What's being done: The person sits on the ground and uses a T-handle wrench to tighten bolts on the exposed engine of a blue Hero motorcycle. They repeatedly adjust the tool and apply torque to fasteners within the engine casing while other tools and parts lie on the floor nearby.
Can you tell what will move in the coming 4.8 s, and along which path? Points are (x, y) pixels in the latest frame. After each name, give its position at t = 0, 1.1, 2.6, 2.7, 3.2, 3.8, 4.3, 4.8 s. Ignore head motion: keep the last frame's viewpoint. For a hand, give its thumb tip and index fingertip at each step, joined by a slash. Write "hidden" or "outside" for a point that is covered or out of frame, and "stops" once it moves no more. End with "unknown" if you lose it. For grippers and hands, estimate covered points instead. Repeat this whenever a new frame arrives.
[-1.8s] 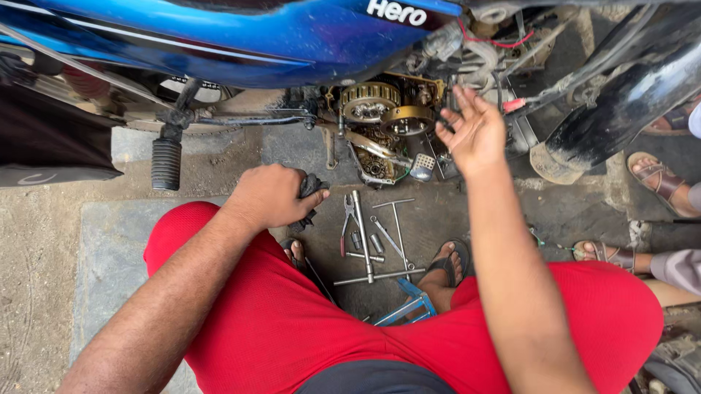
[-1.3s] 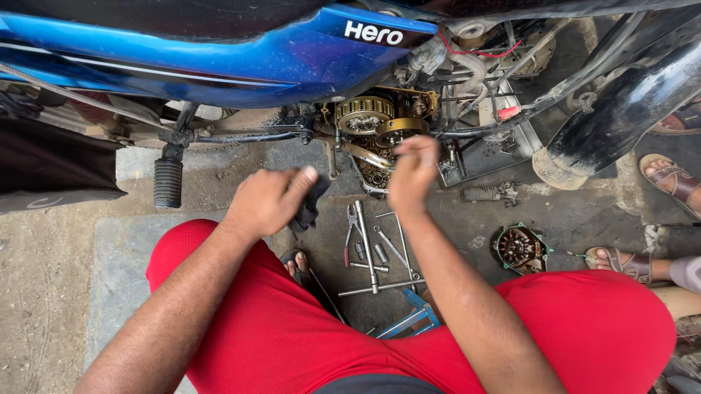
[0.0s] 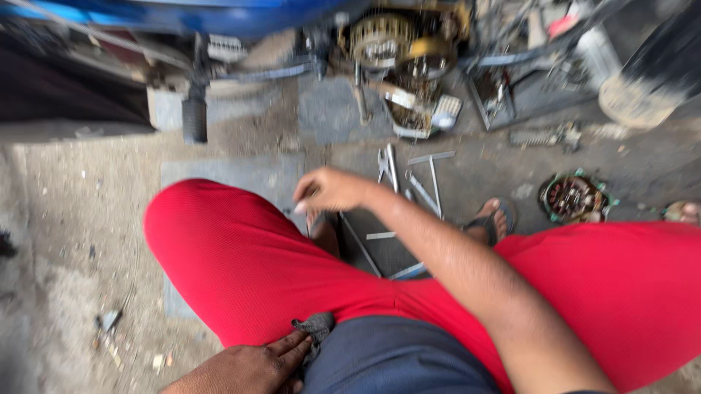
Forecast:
dark grey rag: (315, 328) (315, 307) stops
left hand: (300, 372)/(304, 333) (298, 158)/(299, 148) (399, 320)/(411, 307) (405, 287)/(411, 280) (386, 316)/(380, 301) (412, 259)/(405, 244) (447, 265)/(448, 255) (525, 49)/outside
right hand: (299, 212)/(297, 206) (322, 254)/(327, 250) (404, 188)/(401, 173) (407, 181)/(404, 167) (425, 159)/(420, 133) (433, 111)/(425, 92) (450, 116)/(443, 99) (454, 146)/(451, 125)

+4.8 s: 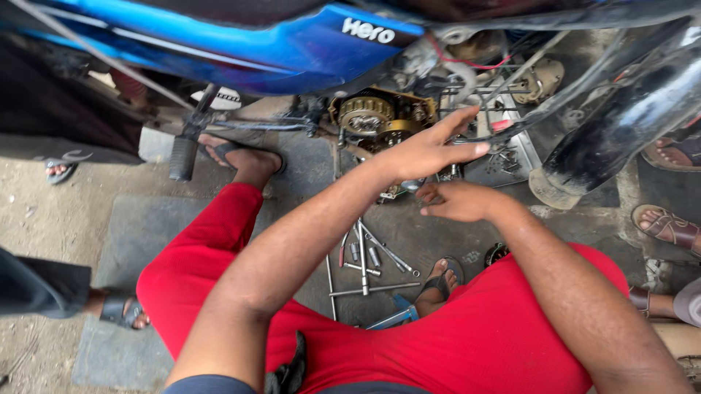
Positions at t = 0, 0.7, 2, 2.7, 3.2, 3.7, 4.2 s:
left hand: (481, 149)/(475, 108) (529, 96)/(502, 62) (342, 215)/(367, 213) (378, 206)/(391, 211) (453, 219)/(454, 215) (491, 84)/(488, 73) (493, 24)/(484, 20)
right hand: (423, 213)/(420, 196) (430, 202)/(423, 195) (430, 205)/(430, 200) (422, 205)/(430, 196) (453, 194)/(448, 178) (474, 165)/(475, 149) (468, 169)/(463, 154)

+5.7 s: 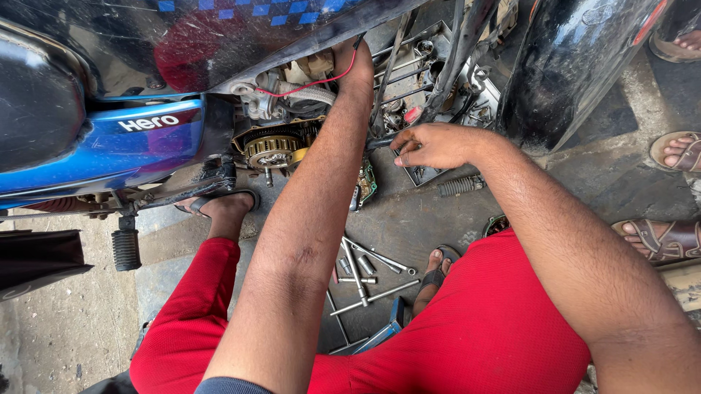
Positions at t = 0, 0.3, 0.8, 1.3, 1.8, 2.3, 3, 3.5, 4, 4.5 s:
long T-handle socket wrench: hidden hidden (369, 98) (346, 245) (337, 227) (333, 223) (333, 226) (334, 231) (325, 227) (327, 227)
red wire: (312, 84) (312, 84) (286, 145) (278, 136) stops
left hand: (355, 9)/(348, 13) outside/(363, 1) (373, 127)/(395, 117) (364, 306)/(381, 299) (350, 279)/(353, 279) (349, 281)/(354, 267) (351, 278)/(358, 269) (349, 280)/(340, 265) (338, 280)/(338, 273) (337, 284)/(329, 262)
right hand: (393, 165)/(392, 146) (390, 166)/(387, 147) (402, 131)/(394, 130) (335, 224)/(334, 232) (330, 195)/(329, 203) (327, 198)/(324, 204) (324, 200)/(321, 204) (323, 201)/(319, 204) (363, 250)/(365, 255) (366, 272)/(372, 262)

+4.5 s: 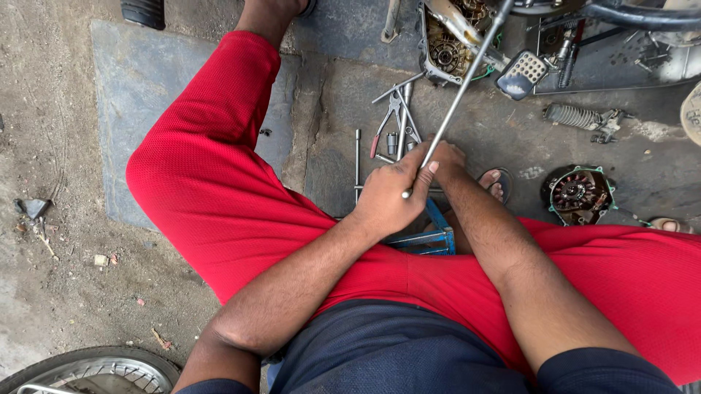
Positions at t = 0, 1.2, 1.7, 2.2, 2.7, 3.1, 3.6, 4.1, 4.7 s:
long T-handle socket wrench: (460, 93) (470, 89) (454, 89) (448, 83) (447, 91) (448, 89) (453, 87) (449, 86) (459, 77)
slim T-handle socket wrench: (357, 170) (359, 201) (433, 163) (558, 100) outside outside (538, 85) (431, 152) (431, 152)
left hand: (436, 170)/(431, 139) (449, 182)/(435, 140) (425, 163)/(423, 114) (416, 159)/(414, 112) (415, 162)/(417, 113) (417, 162)/(423, 112) (432, 156)/(424, 120) (426, 151)/(418, 112) (430, 151)/(425, 109)
right hand: (414, 155)/(422, 148) (337, 173)/(331, 160) (404, 207)/(394, 199) (559, 126)/(548, 111) (605, 10)/outside (627, 13)/outside (513, 102)/(512, 100) outside outside

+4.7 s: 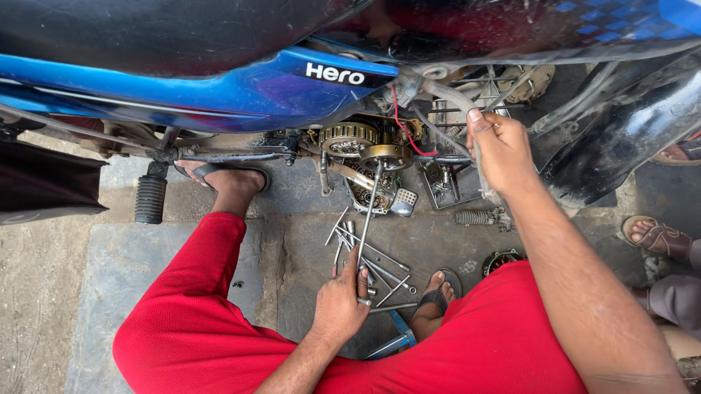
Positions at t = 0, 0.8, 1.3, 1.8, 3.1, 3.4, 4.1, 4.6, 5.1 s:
curved grey hose: (466, 104) (500, 102) stops
left hand: (364, 273)/(353, 244) (364, 274)/(353, 245) (364, 275)/(351, 244) (364, 273)/(361, 257) (359, 270)/(375, 279) (362, 269)/(376, 273) (355, 264)/(371, 271) (365, 268)/(369, 262) (366, 270)/(364, 262)
right hand: (468, 119)/(470, 144) (438, 141)/(454, 112) (451, 131)/(457, 95) (446, 133)/(454, 112) (447, 133)/(460, 99) (466, 117)/(466, 114) (442, 99)/(450, 103) (449, 89)/(461, 81) (451, 90)/(459, 88)

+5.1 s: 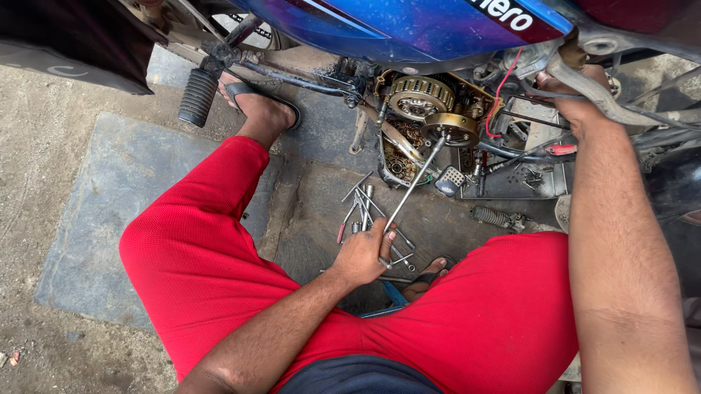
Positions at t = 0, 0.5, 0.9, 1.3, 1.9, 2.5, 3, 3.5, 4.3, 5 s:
long T-handle socket wrench: (407, 194) (403, 194) (416, 196) (414, 193) (413, 198) (416, 194) (412, 192) (421, 202) (425, 199) (428, 201)
left hand: (391, 235)/(389, 226) (391, 236)/(382, 224) (415, 247)/(399, 228) (406, 244)/(393, 223) (406, 244)/(403, 222) (400, 263)/(396, 225) (395, 267)/(395, 230) (416, 272)/(424, 236) (404, 272)/(400, 228) (407, 259)/(419, 234)
right hand: (537, 77)/(543, 79) (527, 90)/(530, 95) (523, 91)/(521, 102) (527, 95)/(526, 102) (514, 85)/(511, 95) (516, 92)/(511, 101) (519, 84)/(512, 97) (507, 93)/(505, 110) (508, 92)/(503, 101) (505, 88)/(507, 91)

